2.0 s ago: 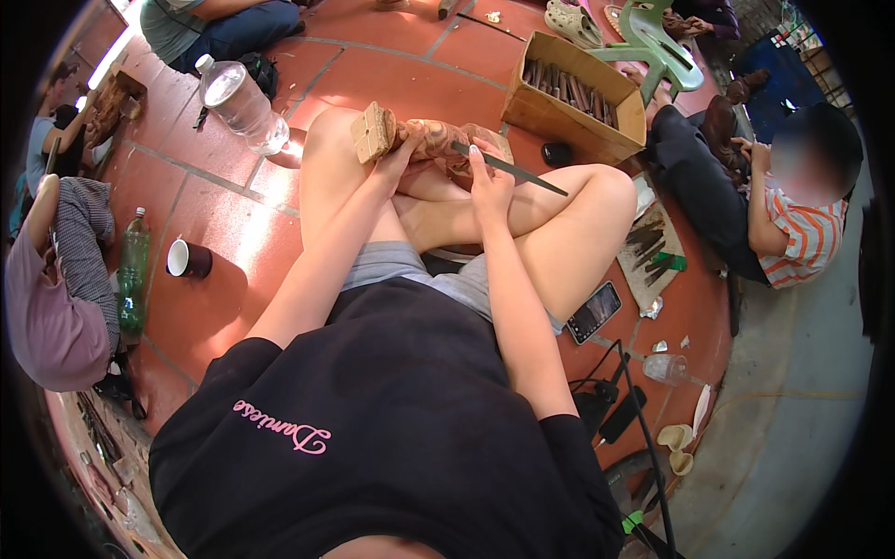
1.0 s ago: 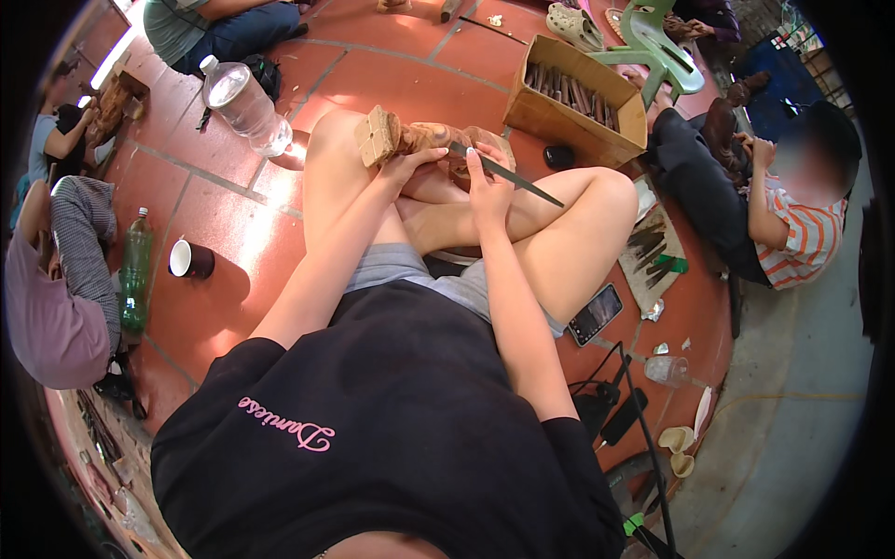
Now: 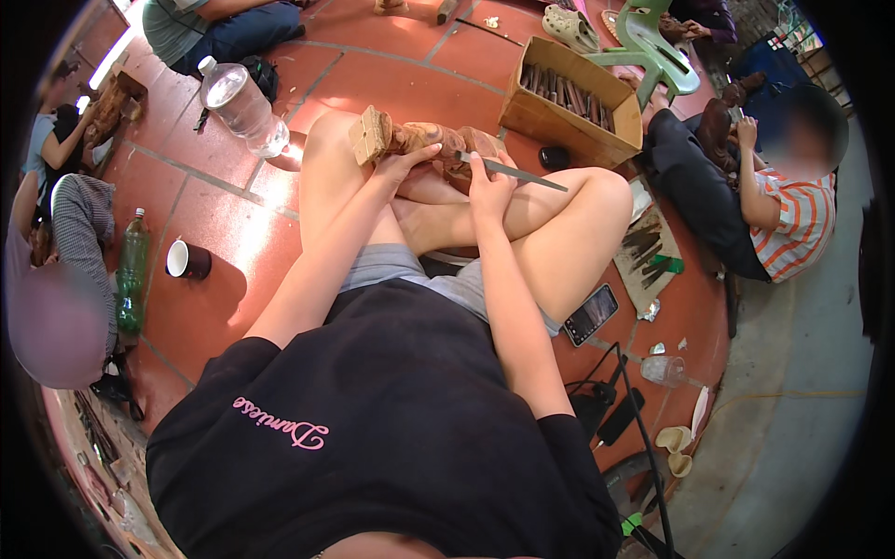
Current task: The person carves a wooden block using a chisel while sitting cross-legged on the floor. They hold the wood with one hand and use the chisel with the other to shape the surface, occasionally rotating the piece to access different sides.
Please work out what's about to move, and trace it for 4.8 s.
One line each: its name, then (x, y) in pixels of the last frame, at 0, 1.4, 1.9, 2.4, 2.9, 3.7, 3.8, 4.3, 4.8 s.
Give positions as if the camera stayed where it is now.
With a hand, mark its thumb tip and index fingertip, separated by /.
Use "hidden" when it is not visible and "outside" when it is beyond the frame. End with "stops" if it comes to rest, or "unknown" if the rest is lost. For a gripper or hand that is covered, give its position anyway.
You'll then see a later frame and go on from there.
carved wooden figure: (432, 143) (414, 144) (438, 147) (382, 153) (365, 157) (376, 147) (384, 138) (431, 146) (429, 143)
long flat metal chisel: (512, 172) (515, 164) (519, 166) (505, 164) (522, 165) (508, 166) (492, 160) (506, 158) (504, 152)
left hand: (437, 150)/(430, 139) (434, 135)/(412, 129) (439, 143)/(431, 138) (414, 131)/(377, 102) (392, 119)/(362, 98) (400, 124)/(351, 111) (411, 129)/(361, 117) (423, 135)/(422, 132) (420, 132)/(420, 132)
right hand: (471, 157)/(475, 160) (476, 147)/(478, 140) (481, 150)/(486, 141) (473, 150)/(476, 144) (490, 150)/(492, 152) (480, 152)/(478, 145) (473, 153)/(473, 145) (475, 144)/(479, 140) (471, 140)/(471, 136)

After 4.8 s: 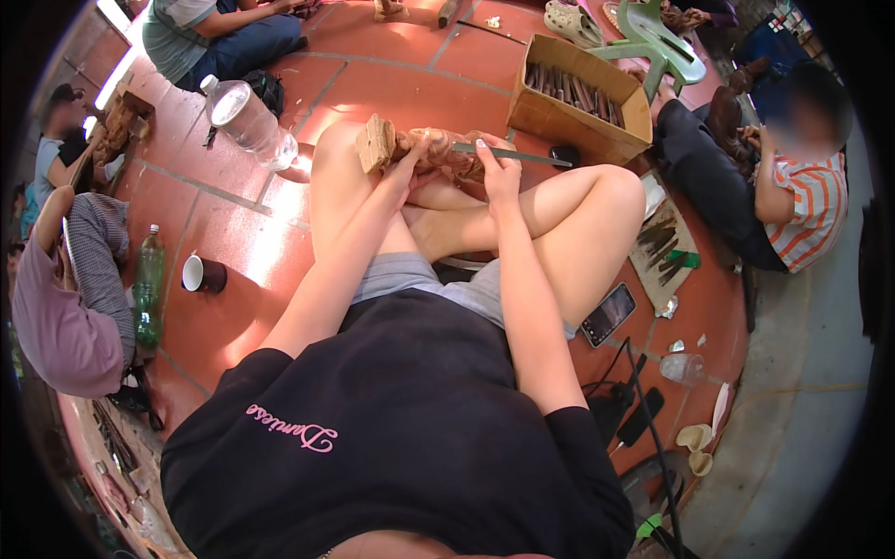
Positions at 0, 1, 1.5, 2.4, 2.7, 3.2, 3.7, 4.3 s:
carved wooden figure: (436, 150) (441, 156) (437, 160) (412, 264) (416, 251) stops
long flat metal chisel: (513, 155) (512, 153) (520, 158) (489, 230) (507, 212) (498, 215) (476, 228) (507, 221)
left hand: (427, 140)/(427, 139) (457, 175)/(451, 160) (408, 151)/(418, 146) (357, 251)/(391, 231) (365, 229)/(391, 218) stops
right hand: (478, 145)/(479, 140) (486, 145)/(479, 139) (484, 148)/(473, 152) (424, 231)/(422, 235) (438, 216)/(440, 223) (429, 217)/(431, 220) (409, 229)/(416, 225) (435, 229)/(436, 227)

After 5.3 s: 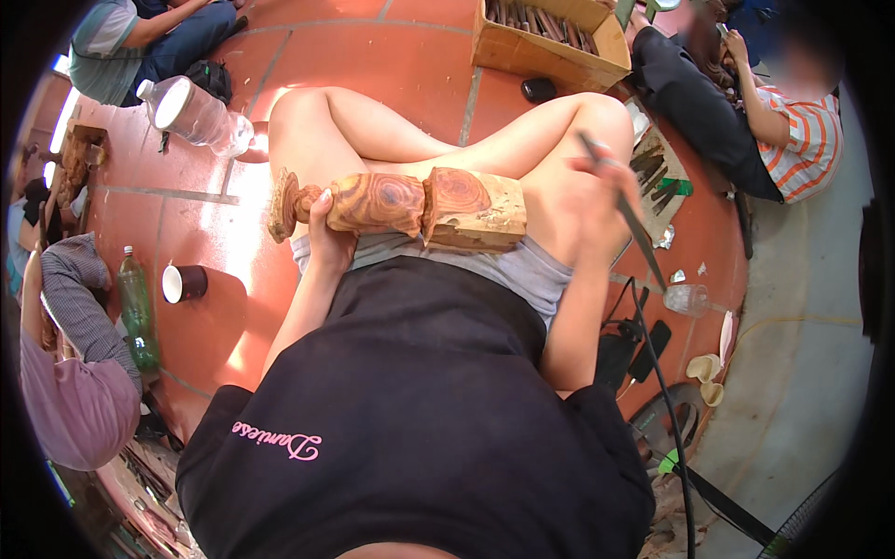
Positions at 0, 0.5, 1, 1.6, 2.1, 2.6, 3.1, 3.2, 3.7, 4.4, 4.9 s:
long flat metal chisel: (625, 210) (622, 274) (630, 266) (627, 266) (524, 210) (435, 215) (482, 197) (460, 200) (453, 195) (484, 189) (497, 183)
right hand: (606, 168)/(591, 156) (626, 250)/(633, 238) (638, 242)/(643, 230) (645, 236)/(649, 213) (511, 175)/(463, 131) (366, 215)/(368, 197) (403, 194)/(406, 192) (387, 195)/(392, 192) (386, 195)/(387, 190) (410, 196)/(414, 194) (425, 187)/(423, 187)

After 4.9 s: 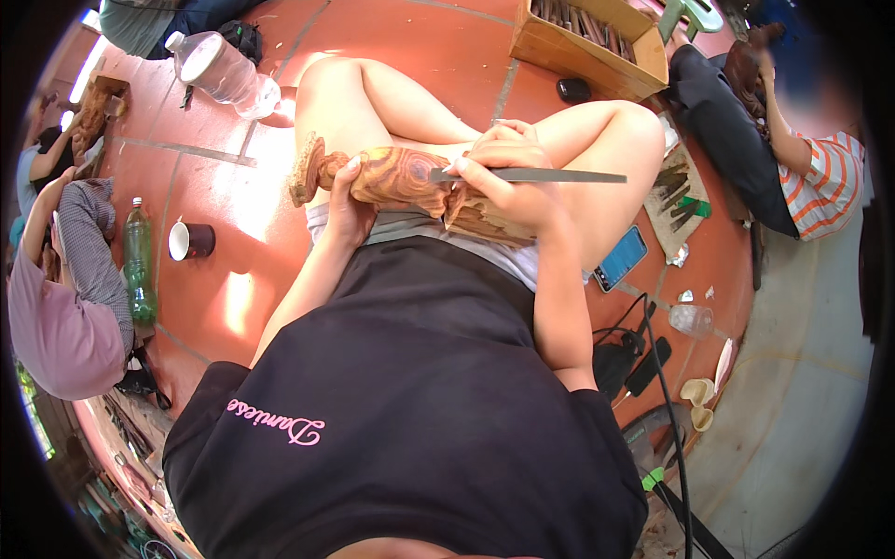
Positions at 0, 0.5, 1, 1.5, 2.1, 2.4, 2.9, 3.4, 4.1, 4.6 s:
long flat metal chisel: (529, 175) (523, 172) (509, 167) (513, 168) (549, 183) (671, 246) (631, 267) (642, 273) (667, 241) (503, 162)
right hand: (455, 169)/(453, 169) (453, 165)/(451, 169) (446, 160)/(446, 170) (452, 156)/(447, 165) (505, 159)/(501, 162) (675, 203)/(677, 190) (643, 244)/(650, 235) (653, 248)/(660, 240) (682, 205)/(674, 182) (434, 144)/(423, 145)

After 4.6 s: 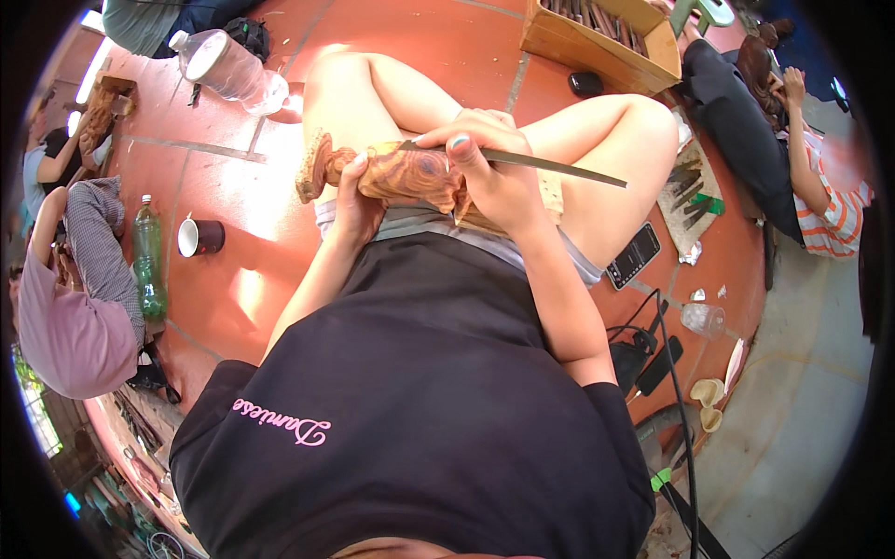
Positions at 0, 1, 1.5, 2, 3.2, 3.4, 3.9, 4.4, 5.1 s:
long flat metal chisel: (515, 159) (506, 188) (487, 192) (479, 178) (499, 158) (515, 149) (510, 154) (534, 152) (511, 154)
right hand: (442, 141)/(432, 141) (430, 175)/(441, 174) (419, 176)/(427, 171) (414, 171)/(418, 168) (445, 138)/(438, 148) (452, 131)/(445, 147) (457, 137)/(448, 151) (466, 140)/(461, 154) (451, 137)/(446, 150)

